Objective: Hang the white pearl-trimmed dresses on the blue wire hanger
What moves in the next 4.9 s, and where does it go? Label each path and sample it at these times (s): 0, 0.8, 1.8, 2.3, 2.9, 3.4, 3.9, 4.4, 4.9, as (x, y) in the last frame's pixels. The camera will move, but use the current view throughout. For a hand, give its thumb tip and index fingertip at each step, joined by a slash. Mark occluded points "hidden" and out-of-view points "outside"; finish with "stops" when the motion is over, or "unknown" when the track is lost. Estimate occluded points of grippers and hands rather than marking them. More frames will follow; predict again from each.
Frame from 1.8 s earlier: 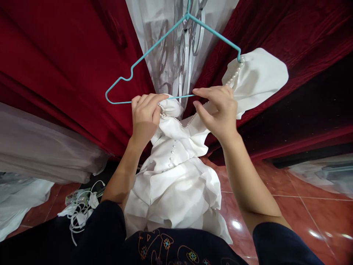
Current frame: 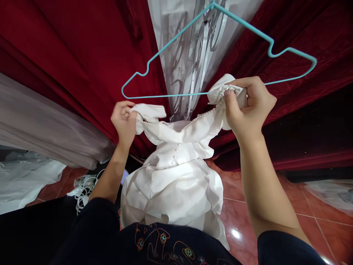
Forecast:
white pearl-trimmed dress: (176, 156) (180, 154) (179, 154) (179, 153) (182, 149) (179, 151) (178, 151) (178, 152) (180, 153)
blue wire hanger: (203, 93) (202, 94) (202, 93) (202, 95) (203, 93) (200, 93) (196, 94) (192, 95) (191, 97)
left hand: (134, 104)/(133, 105) (145, 55)/(154, 51) (152, 76)/(147, 69) (179, 100)/(197, 93) (176, 101)/(197, 93) (169, 101)/(190, 94) (168, 101)/(188, 95) (181, 110)/(196, 100) (187, 116)/(182, 114)
right hand: (227, 93)/(225, 92) (226, 96)/(222, 95) (222, 96)/(219, 96) (215, 102)/(216, 104) (330, 48)/(344, 68) (327, 66)/(345, 60) unknown

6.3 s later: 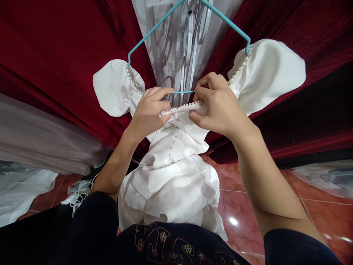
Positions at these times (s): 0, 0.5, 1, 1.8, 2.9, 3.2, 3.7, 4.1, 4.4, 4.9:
blue wire hanger: (184, 92) (182, 87) (185, 87) (185, 88) (181, 88) (184, 85) (181, 84) (187, 86) (189, 83) (191, 89)
left hand: (171, 111)/(164, 117) (162, 110)/(148, 106) (141, 102)/(123, 99) (116, 93)/(105, 91) (135, 114)/(130, 118) (139, 96)/(135, 102) (133, 92)/(128, 99) (137, 95)/(131, 100) (140, 95)/(133, 100) (135, 121)/(122, 129)
right hand: (189, 110)/(190, 105) (182, 103)/(191, 103) (186, 102)/(194, 105) (187, 103)/(194, 105) (181, 105)/(190, 106) (197, 95)/(197, 94) (277, 46)/(271, 38) (272, 81)/(276, 77) (238, 96)/(239, 85) (218, 89)/(214, 82)

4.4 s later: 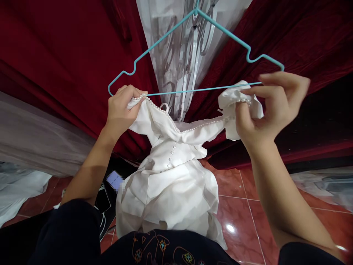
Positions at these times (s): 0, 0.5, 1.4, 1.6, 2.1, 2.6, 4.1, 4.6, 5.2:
blue wire hanger: (193, 91) (193, 96) (196, 96) (194, 96) (193, 95) (193, 95) (200, 96) (199, 96) (197, 96)
left hand: (144, 100)/(138, 104) (138, 125)/(125, 132) (111, 100)/(106, 98) (120, 83)/(117, 85) (138, 68)/(139, 51) (120, 78)/(117, 73) (180, 99)/(194, 100) (180, 97)/(193, 99) (194, 102)/(194, 101)
right hand: (239, 105)/(240, 95) (219, 97)/(216, 91) (222, 98)/(217, 94) (220, 97)/(216, 95) (214, 96)/(211, 97) (214, 95)/(213, 96) (285, 45)/(302, 57) (313, 37)/(329, 45) (274, 40)/(262, 37)

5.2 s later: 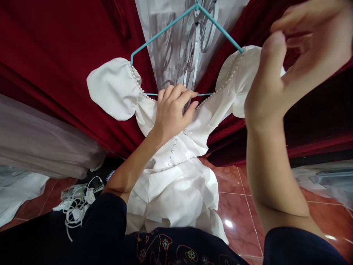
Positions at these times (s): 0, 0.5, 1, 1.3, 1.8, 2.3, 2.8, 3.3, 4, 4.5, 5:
blue wire hanger: (199, 94) (188, 97) (191, 96) (192, 95) (191, 94) (194, 89) (188, 90) (196, 91) stops
left hand: (195, 101)/(195, 99) (166, 98)/(166, 87) (144, 81)/(133, 62) (99, 71)/(110, 61) (146, 121)/(156, 119) (151, 102)/(161, 99) (139, 96)/(150, 96) (146, 97)/(157, 96) (98, 75)/(109, 91) (147, 34)/(150, 43) (138, 79)/(133, 73)
right hand: (278, 37)/(265, 34) (199, 104)/(192, 98) (203, 104)/(194, 97) (195, 102)/(194, 96) (200, 99)/(196, 98) (219, 88)/(226, 66) (285, 44)/(279, 51) (226, 94)/(217, 84) (221, 94)/(217, 92) (221, 96)/(215, 96) (218, 94)/(213, 95)

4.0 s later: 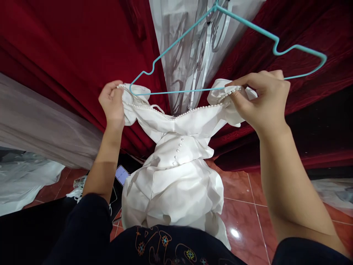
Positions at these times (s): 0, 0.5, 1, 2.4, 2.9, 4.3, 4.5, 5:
blue wire hanger: (206, 90) (206, 91) (205, 90) (204, 94) (203, 93) (200, 93) (200, 93) (196, 92)
left hand: (111, 74)/(120, 89) (158, 35)/(160, 43) (148, 77)/(143, 72) (183, 99)/(200, 93) (195, 112)/(200, 91) (142, 87)/(150, 90) (140, 85)/(150, 90) (125, 98)/(130, 96)
right hand: (231, 93)/(227, 92) (230, 95)/(224, 95) (227, 94)/(223, 94) (333, 37)/(347, 36) (286, 48)/(303, 22) (218, 97)/(206, 93) (217, 97)/(205, 93) (209, 103)/(199, 93)

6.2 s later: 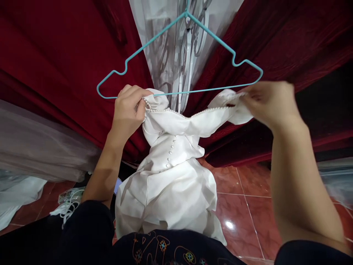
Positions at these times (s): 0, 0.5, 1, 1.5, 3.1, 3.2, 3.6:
blue wire hanger: (182, 93) (191, 93) (193, 95) (191, 97) (187, 98) stops
right hand: (243, 96)/(236, 96) (210, 92)/(202, 93) (215, 95)/(208, 96) (209, 97)/(199, 98) unknown

